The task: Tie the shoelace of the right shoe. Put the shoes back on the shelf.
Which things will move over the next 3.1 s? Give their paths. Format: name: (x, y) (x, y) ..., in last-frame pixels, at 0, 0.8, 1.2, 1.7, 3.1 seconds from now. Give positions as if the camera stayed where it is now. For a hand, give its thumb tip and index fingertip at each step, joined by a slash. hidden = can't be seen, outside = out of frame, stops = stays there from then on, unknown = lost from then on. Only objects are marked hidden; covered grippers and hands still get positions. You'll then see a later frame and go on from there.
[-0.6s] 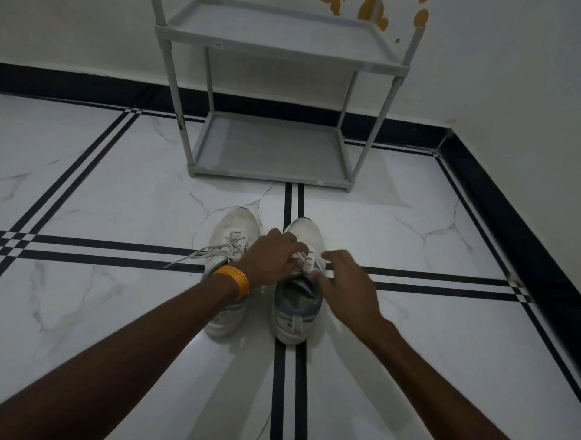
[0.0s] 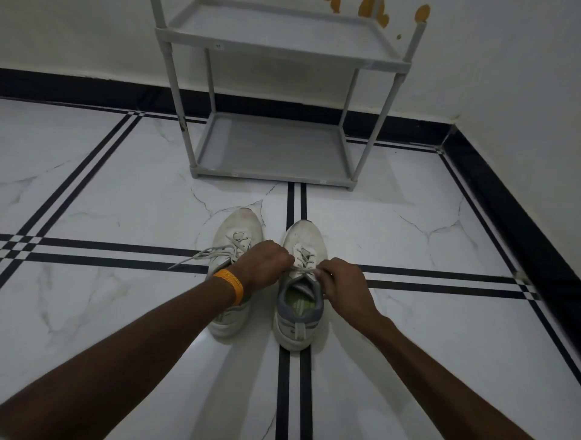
white sneaker: (233, 265) (233, 265) (233, 271) (245, 150) outside
white sneaker: (300, 283) (301, 283) (287, 274) (299, 174) outside
left hand: (273, 270)/(276, 272) (280, 243)/(274, 232) (228, 279)/(218, 257) (235, 179)/(226, 154) outside
right hand: (317, 268)/(318, 278) (305, 273)/(323, 260) (294, 280)/(300, 276) (318, 192)/(315, 186) (335, 11)/(333, 16)

